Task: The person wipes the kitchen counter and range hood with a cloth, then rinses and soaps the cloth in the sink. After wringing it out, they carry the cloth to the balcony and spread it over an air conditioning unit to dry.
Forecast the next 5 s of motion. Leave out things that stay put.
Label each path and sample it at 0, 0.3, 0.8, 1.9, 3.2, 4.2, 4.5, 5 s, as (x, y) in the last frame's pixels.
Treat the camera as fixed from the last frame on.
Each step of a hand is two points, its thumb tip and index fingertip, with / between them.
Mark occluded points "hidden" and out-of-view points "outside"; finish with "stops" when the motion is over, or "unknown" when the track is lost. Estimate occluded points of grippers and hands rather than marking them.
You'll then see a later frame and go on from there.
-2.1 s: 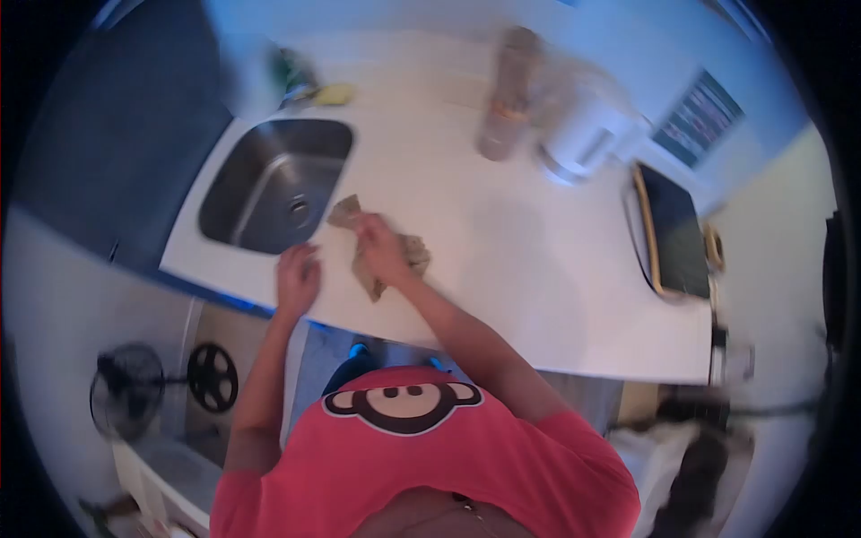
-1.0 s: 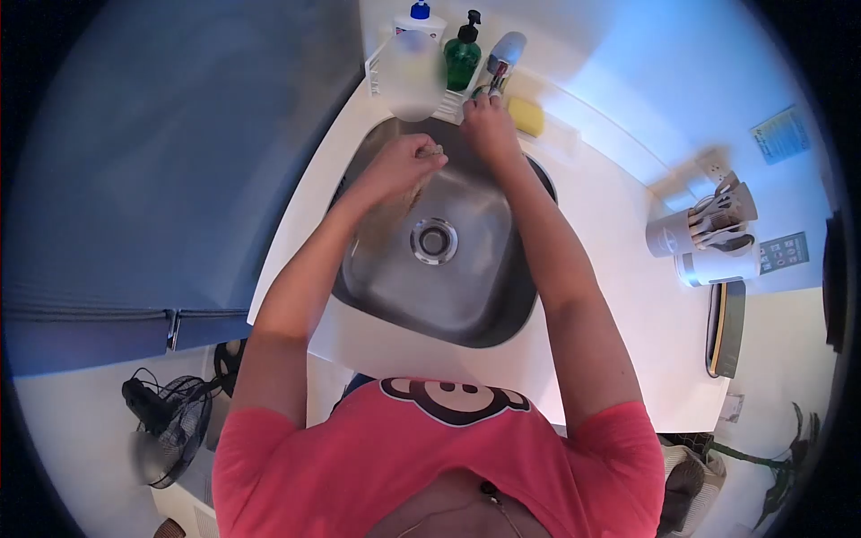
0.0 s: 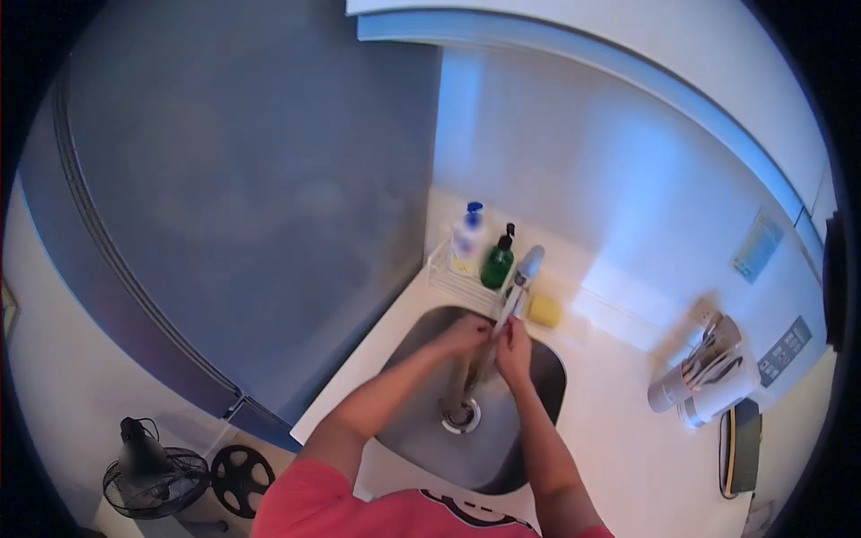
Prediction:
brown cleaning cloth: (471, 370) (476, 361) (478, 382) (480, 370) hidden (459, 386) (465, 402) (465, 402)
green pump bottle: (496, 265) (496, 265) (496, 265) (496, 265) (496, 265) (500, 265) (463, 298) (471, 379)
left hand: (492, 336)/(490, 337) (475, 317)/(476, 322) (467, 358)/(478, 366) (488, 367)/(480, 361) (484, 354)/(484, 373) (508, 249)/(502, 240) (470, 267)/(459, 260) (484, 357)/(479, 354)
right hand: (498, 327)/(502, 320) (493, 353)/(498, 358) (481, 353)/(481, 362) (497, 363)/(482, 366) (481, 360)/(467, 362) (476, 373)/(479, 377) (494, 352)/(494, 350) (489, 371)/(484, 374)

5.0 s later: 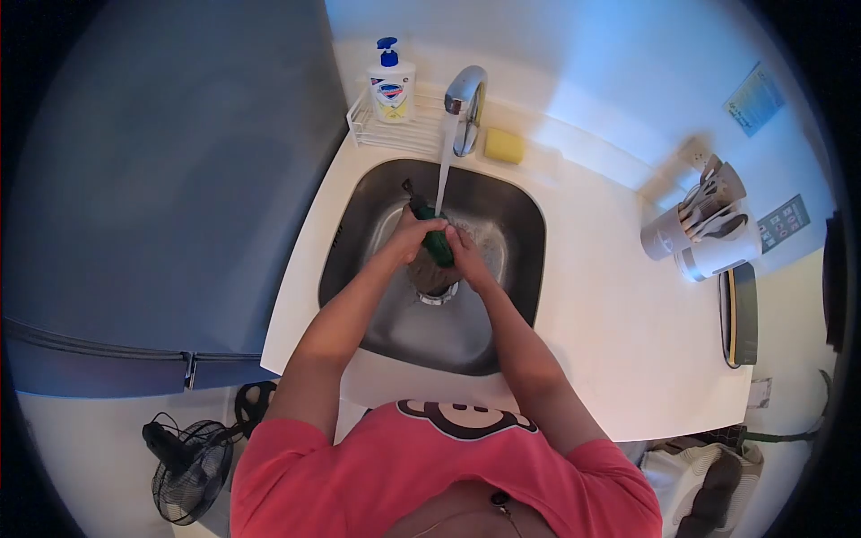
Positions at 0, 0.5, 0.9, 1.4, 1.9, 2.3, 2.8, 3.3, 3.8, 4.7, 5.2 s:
brown cleaning cloth: (430, 276) (430, 276) (424, 246) (437, 232) (445, 239) (445, 274) (445, 274) (445, 274) (435, 245) (435, 251) (451, 279)
green pump bottle: (435, 239) (416, 229) (411, 227) (419, 229) (419, 228) (436, 238) (449, 234) (425, 236) (412, 237) (426, 234) (433, 235)
left hand: (440, 212)/(435, 209) (418, 193)/(412, 199) (407, 195)/(408, 206) (422, 203)/(424, 214) (423, 199)/(425, 211) (441, 202)/(441, 202) (449, 204)/(439, 201) (423, 199)/(422, 207) (418, 194)/(409, 203) (423, 198)/(432, 212) (438, 195)/(434, 194)
right hand: (449, 228)/(446, 231) (441, 267)/(448, 254) (431, 232)/(431, 229) (433, 235)/(434, 229) (427, 241)/(429, 217) (460, 232)/(444, 240) (469, 220)/(456, 226) (449, 263)/(451, 253) (431, 234)/(433, 229) (437, 234)/(439, 221) (452, 228)/(444, 235)

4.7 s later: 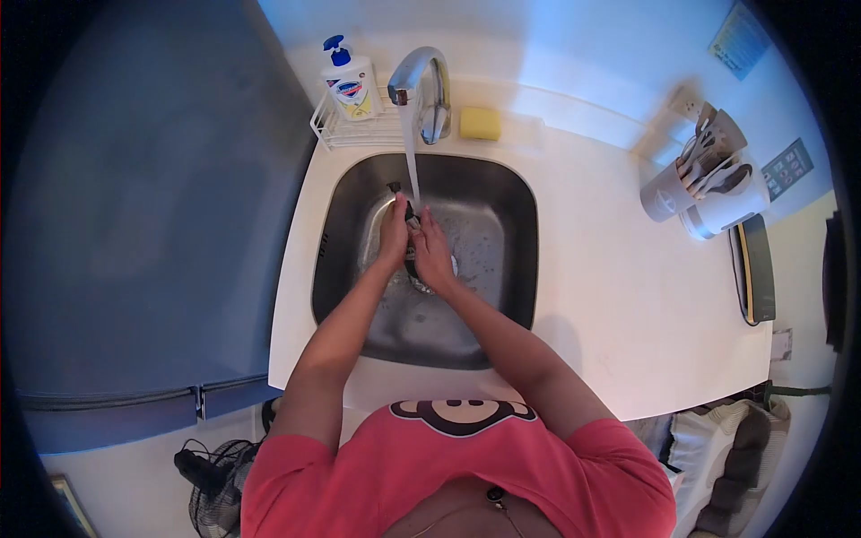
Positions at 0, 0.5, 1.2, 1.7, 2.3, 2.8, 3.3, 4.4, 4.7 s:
brown cleaning cloth: (416, 249) (437, 273) stops
green pump bottle: (412, 229) (421, 228) (430, 232) (372, 196) (390, 227) (356, 122) (389, 102) stops
left hand: (399, 193)/(413, 206) (414, 188)/(411, 188) (414, 205)/(416, 194) (368, 179)/(360, 164) (378, 214)/(387, 183) (351, 111)/(348, 89) (388, 83)/(374, 60) (344, 61)/(328, 54) (338, 74)/(309, 68)
right hand: (420, 228)/(421, 214) (438, 218)/(432, 225) (444, 224)/(425, 233) (432, 229)/(428, 237) (416, 225)/(384, 245) (415, 229)/(406, 246) (419, 263)/(415, 253) (419, 252)/(421, 245) (421, 246)/(426, 250)

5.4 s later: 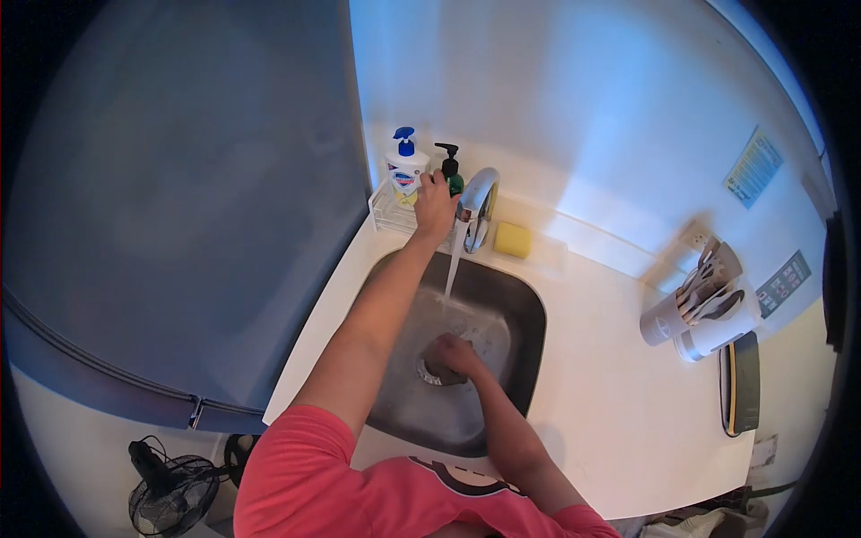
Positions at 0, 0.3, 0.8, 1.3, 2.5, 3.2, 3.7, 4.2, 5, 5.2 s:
brown cleaning cloth: (445, 364) (445, 364) (445, 364) (435, 345) (432, 321) (446, 330) (442, 328) (449, 320) (432, 319) (434, 314)
left hand: (458, 196)/(440, 175) (436, 210)/(422, 197) (454, 298)/(456, 300) (440, 323)/(438, 318) (429, 288)/(442, 297) (430, 282)/(441, 294) (431, 290)/(444, 303) (438, 296)/(449, 298) (423, 293)/(434, 294) (430, 289)/(440, 290)
right hand: (436, 345)/(437, 342) (455, 324)/(456, 323) (452, 285)/(445, 287) (444, 293)/(439, 290) (441, 301)/(453, 297) (445, 297)/(436, 302) (437, 295)/(438, 298) (460, 294)/(451, 296) (458, 261)/(456, 267) (434, 305)/(444, 292)

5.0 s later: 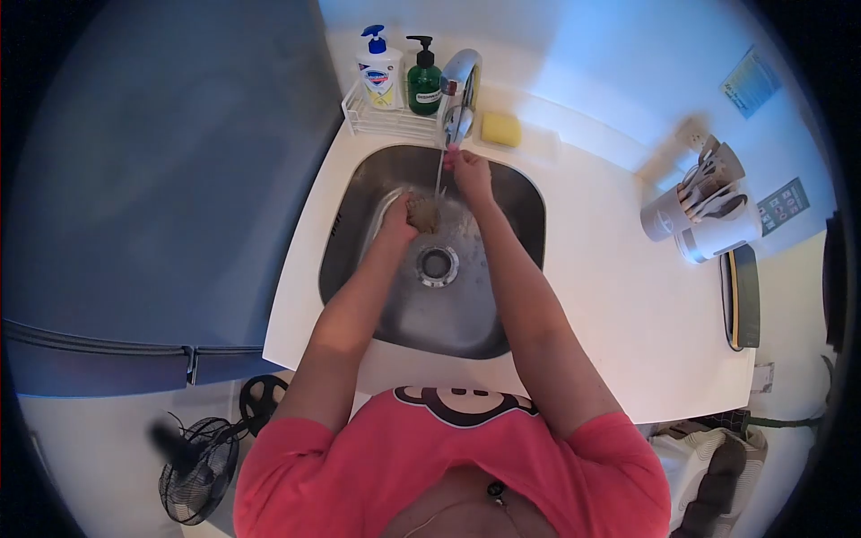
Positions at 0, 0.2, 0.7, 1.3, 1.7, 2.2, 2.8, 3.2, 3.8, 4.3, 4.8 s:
brown cleaning cloth: (424, 213) (427, 202) (452, 195) (462, 208) (455, 242) hidden hidden hidden (429, 249) (486, 197) (361, 228)
left hand: (410, 190)/(423, 191) (417, 184)/(428, 184) (467, 182)/(457, 193) (485, 194)/(474, 196) (510, 284)/(487, 279) (476, 300)/(482, 299) (483, 305)/(488, 296) (481, 305)/(482, 299) (418, 202)/(414, 206) (387, 210)/(380, 196) (373, 200)/(368, 188)
right hand: (444, 150)/(443, 159) (424, 196)/(433, 183) (451, 176)/(432, 188) (458, 170)/(447, 169) (420, 225)/(413, 237) (425, 264)/(420, 263) (429, 261)/(427, 256) (433, 251)/(428, 244) (441, 226)/(445, 225) (514, 195)/(511, 195) (347, 265)/(350, 253)

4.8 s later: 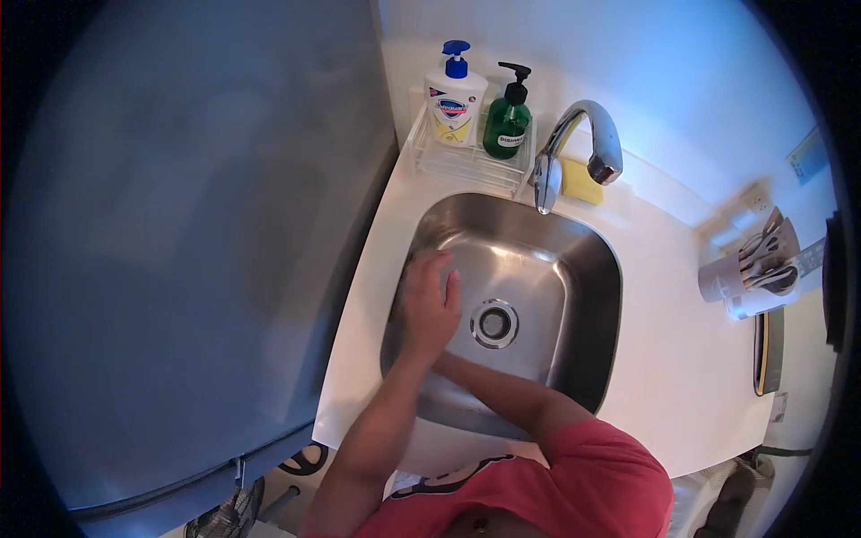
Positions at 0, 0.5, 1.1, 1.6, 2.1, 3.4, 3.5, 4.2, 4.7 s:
brown cleaning cloth: (414, 280) (543, 250) (583, 257) (573, 265) (450, 407) hidden hidden (629, 502) outside
left hand: (454, 275)/(449, 259) (455, 279)/(452, 263) (460, 289)/(461, 276) (460, 289)/(460, 281) (471, 277)/(469, 269) (563, 338)/(551, 323) (553, 322)/(543, 309) (562, 352)/(577, 310) outside
right hand: (398, 323)/(401, 308) (535, 249)/(552, 249) (590, 287)/(590, 281) (576, 323)/(576, 314) (451, 424)/(442, 417) (574, 401)/(582, 387) (571, 373)/(576, 363) (659, 502)/(654, 479) outside

